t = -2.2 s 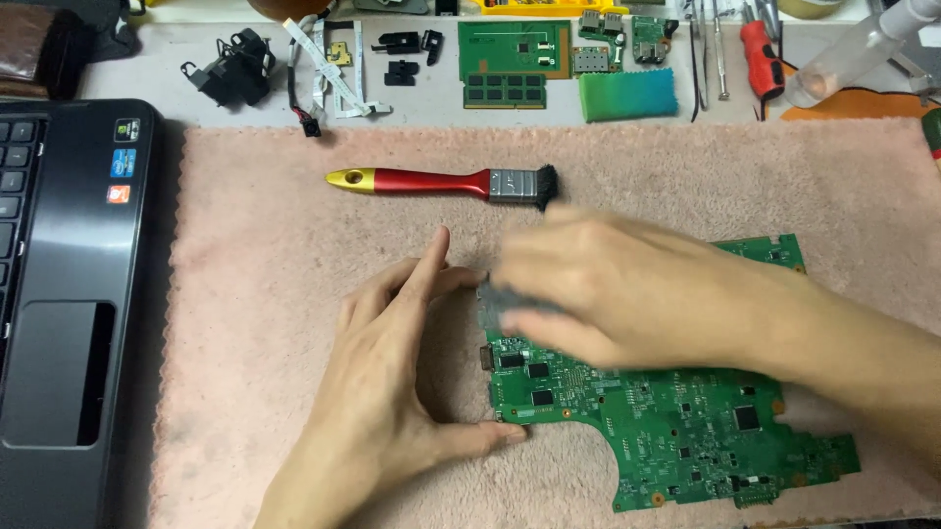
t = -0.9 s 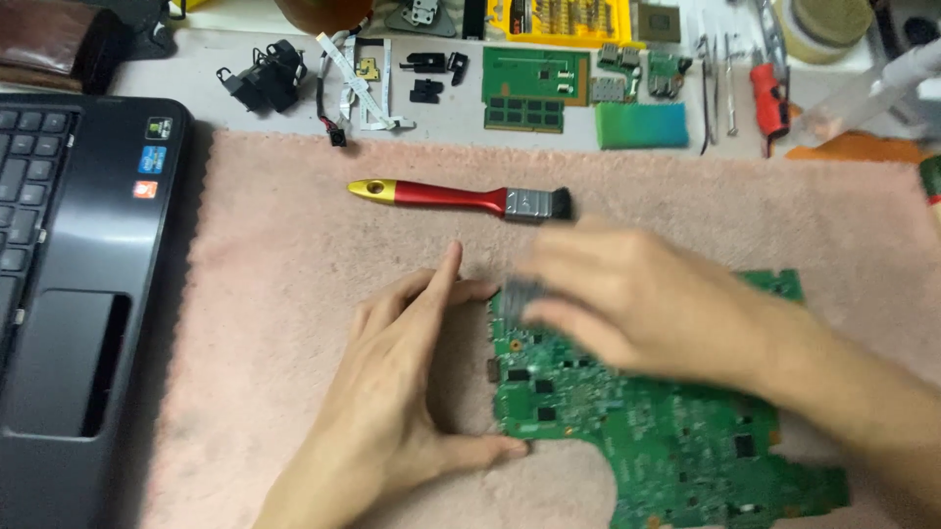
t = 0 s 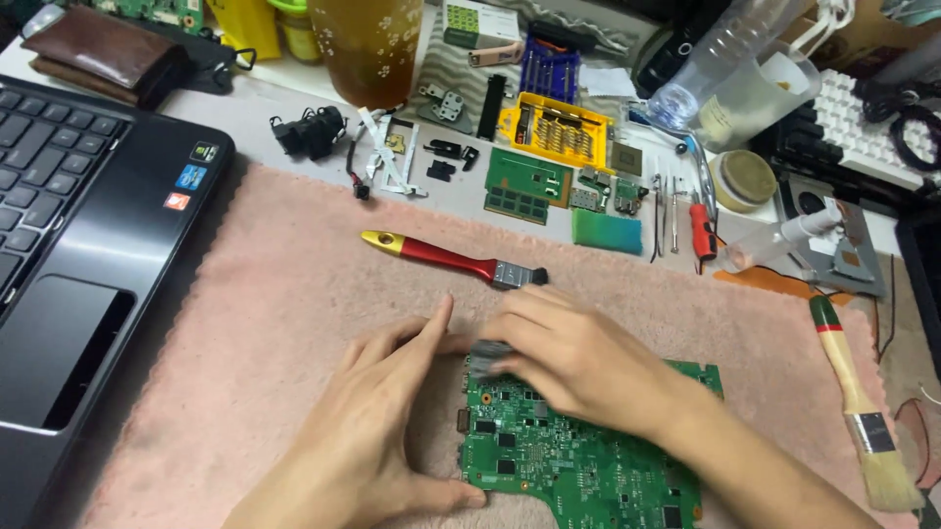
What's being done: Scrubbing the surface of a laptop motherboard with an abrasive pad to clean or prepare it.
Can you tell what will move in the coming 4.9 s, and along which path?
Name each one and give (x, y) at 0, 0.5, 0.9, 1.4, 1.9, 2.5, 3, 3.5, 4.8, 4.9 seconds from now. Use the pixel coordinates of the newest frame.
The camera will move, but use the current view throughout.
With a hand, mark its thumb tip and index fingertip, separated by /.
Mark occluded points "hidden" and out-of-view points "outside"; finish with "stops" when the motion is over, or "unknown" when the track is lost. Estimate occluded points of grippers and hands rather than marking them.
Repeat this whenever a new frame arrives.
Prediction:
gray abrasive pad: (490, 359) (560, 355) (482, 361) (497, 361) (497, 350) (518, 393) (502, 406) (485, 405) (536, 384) (536, 437)
green laptop motherboard: (600, 456) (580, 451) (598, 473) (586, 470) (585, 463) (595, 464) (601, 468) (600, 468) (589, 459) (591, 440)
right hand: (496, 367)/(480, 347) (561, 372)/(550, 347) (484, 378)/(473, 350) (495, 383)/(492, 353) (501, 360)/(491, 336) (526, 401)/(511, 372) (510, 420)/(499, 392) (488, 413)/(484, 385) (534, 401)/(540, 393) (527, 460)/(542, 441)

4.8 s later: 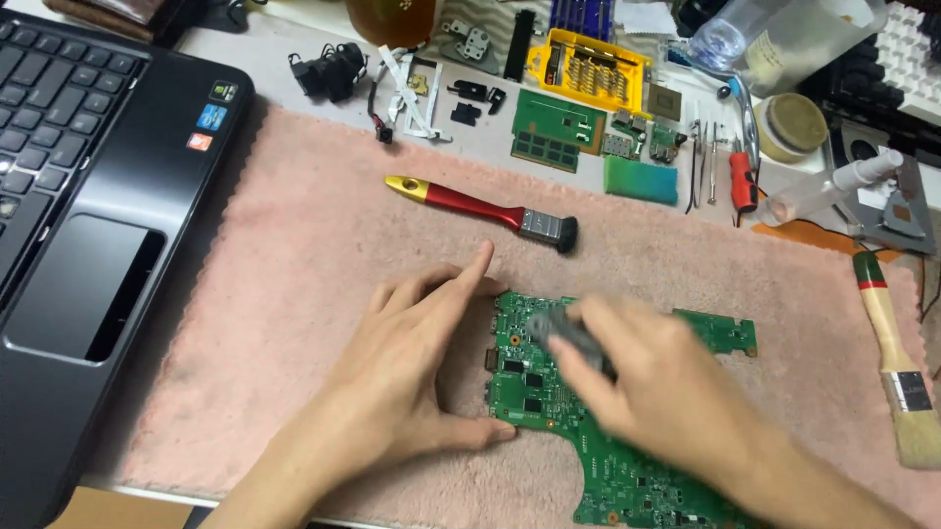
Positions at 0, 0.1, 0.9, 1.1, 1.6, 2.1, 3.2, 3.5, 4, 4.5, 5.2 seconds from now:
gray abrasive pad: (562, 334) (562, 384) (572, 386) (563, 361) (530, 395) (535, 438) (508, 359) (653, 326) (601, 361) (593, 419) (676, 341)
green laptop motherboard: (617, 404) (620, 386) (601, 403) (587, 403) (562, 384) (569, 391) (607, 431) (642, 430) (658, 421) (654, 407) (669, 410)
left hand: (510, 446)/(484, 245) (508, 446)/(484, 244) (501, 448)/(482, 249) (498, 446)/(474, 249) (499, 455)/(477, 256) (503, 444)/(483, 254) (501, 446)/(483, 252) (504, 439)/(491, 251) (562, 460)/(600, 263) (540, 444)/(610, 258) (566, 422)/(633, 221)
right hand: (560, 350)/(566, 343) (552, 406)/(567, 388) (555, 389)/(575, 407) (547, 356)/(577, 362) (515, 390)/(529, 378) (522, 443)/(522, 416) (520, 380)/(515, 338) (651, 346)/(649, 305) (590, 369)/(612, 382) (570, 428)/(618, 443) (693, 359)/(685, 331)

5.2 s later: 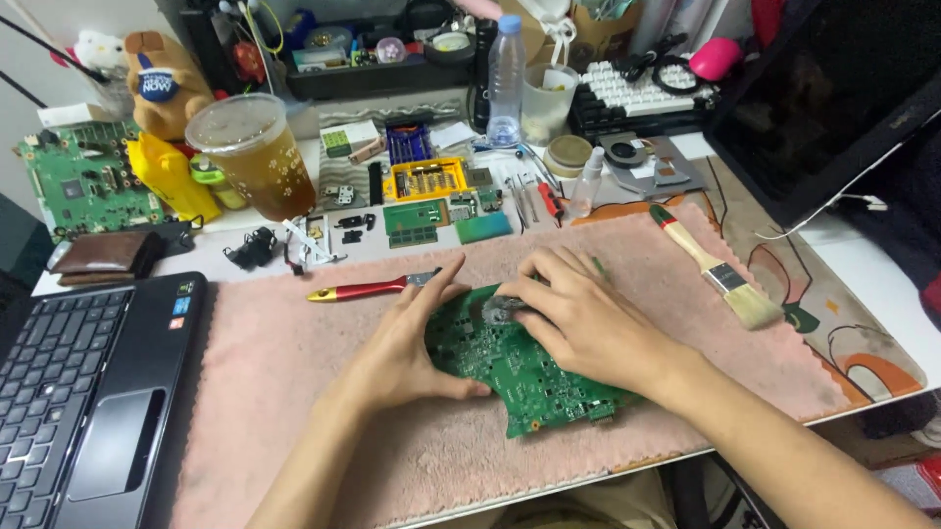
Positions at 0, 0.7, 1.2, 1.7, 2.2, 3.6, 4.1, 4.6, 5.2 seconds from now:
gray abrasive pad: (503, 310) (489, 356) (502, 397) (527, 299) (508, 380) (495, 374) (520, 314) (486, 351) (512, 401)
green laptop motherboard: (537, 360) (522, 341) (528, 340) (530, 350) (524, 336) (524, 342) (525, 355) (518, 349) (518, 346)
right hand: (518, 316)/(506, 301) (502, 356)/(492, 361) (531, 406)/(494, 390) (521, 306)/(518, 289) (497, 388)/(516, 392) (510, 384)/(491, 364) (529, 324)/(508, 318) (502, 364)/(482, 347) (525, 415)/(501, 391)

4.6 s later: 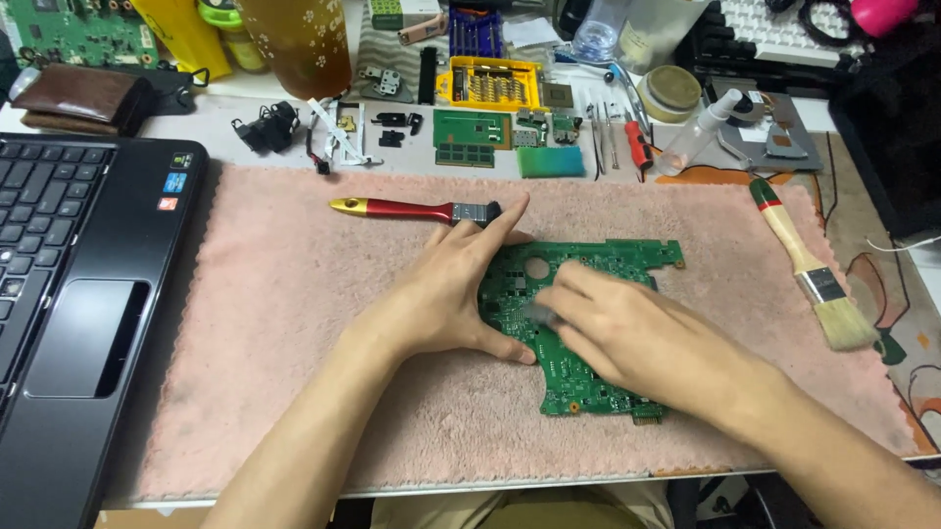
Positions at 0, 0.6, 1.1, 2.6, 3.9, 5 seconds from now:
gray abrasive pad: (541, 313) (568, 380) (586, 230) (593, 368) (604, 261) (621, 385)
left hand: (526, 369)/(525, 194) (529, 365)/(524, 193) (534, 371)/(536, 199) (531, 365)/(552, 270) stops
right hand: (558, 331)/(538, 307) (579, 399)/(556, 366) (582, 246)/(569, 216) (592, 386)/(579, 368) (590, 269)/(584, 255) (628, 408)/(623, 380)

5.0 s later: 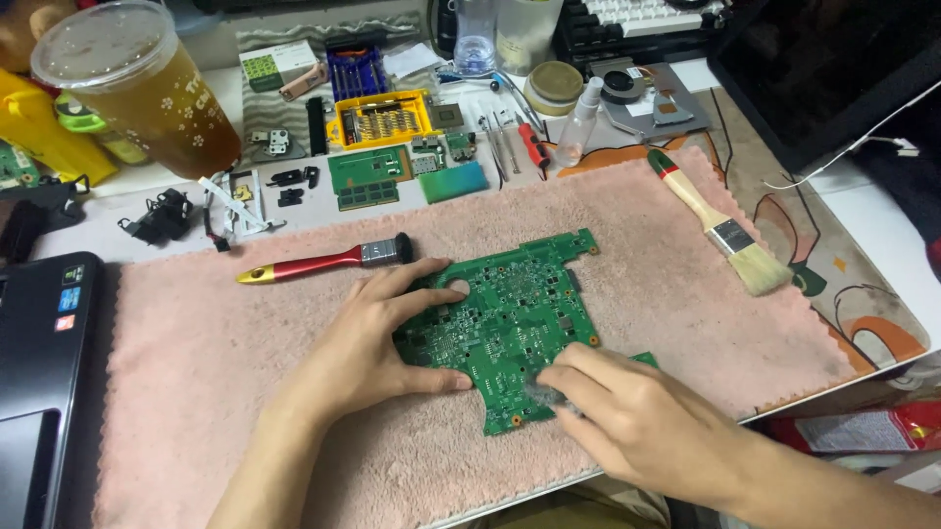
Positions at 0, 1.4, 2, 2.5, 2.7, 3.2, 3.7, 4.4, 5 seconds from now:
gray abrasive pad: (544, 389) (560, 315) (582, 376) (602, 410) (615, 374) (660, 346) (643, 330) (592, 347) (562, 396)
right hand: (555, 410)/(545, 383) (544, 325)/(534, 319) (561, 387)/(555, 380) (591, 425)/(576, 410) (634, 382)/(601, 375) (678, 357)/(651, 367) (661, 346)/(622, 343) (636, 347)/(584, 354) (588, 424)/(557, 409)

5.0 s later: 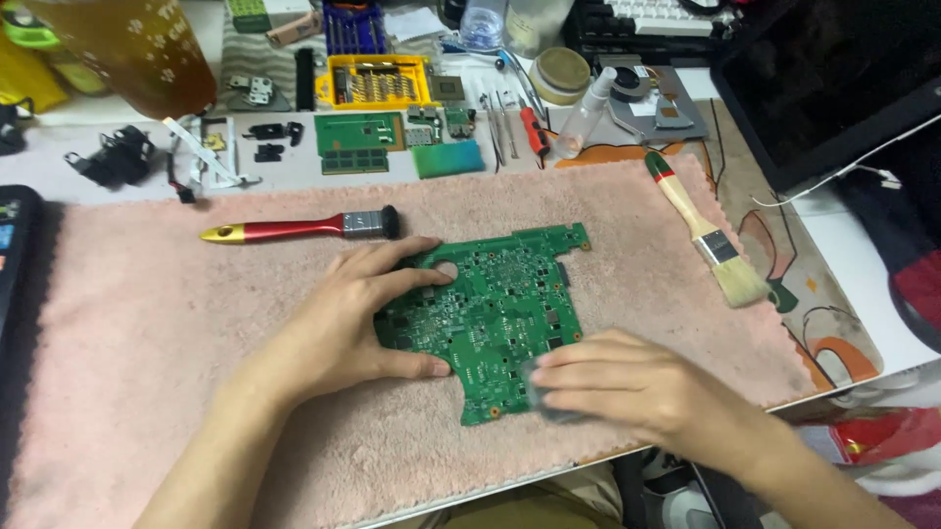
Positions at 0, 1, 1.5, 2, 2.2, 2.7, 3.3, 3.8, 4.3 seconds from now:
gray abrasive pad: (548, 391) (553, 362) (497, 339) (551, 329) (580, 314) (425, 315) (445, 336) (553, 316) (540, 294)
green laptop motherboard: (490, 319) (486, 320) (484, 322) (490, 321) (490, 325) (470, 340) (468, 320) stops
left hand: (442, 379)/(453, 277) (440, 380)/(453, 276) (442, 380)/(450, 278) (441, 377)/(445, 277) (443, 374)/(450, 276) (403, 402)/(409, 238) (393, 380)/(390, 227) (388, 374)/(388, 234) (393, 378)/(390, 238)
right hand: (571, 421)/(543, 403) (588, 364)/(544, 371) (532, 337)/(488, 345) (586, 331)/(551, 340) (610, 321)/(575, 321) (462, 307)/(422, 317) (476, 339)/(441, 345) (596, 326)/(552, 324) (588, 293)/(540, 300)

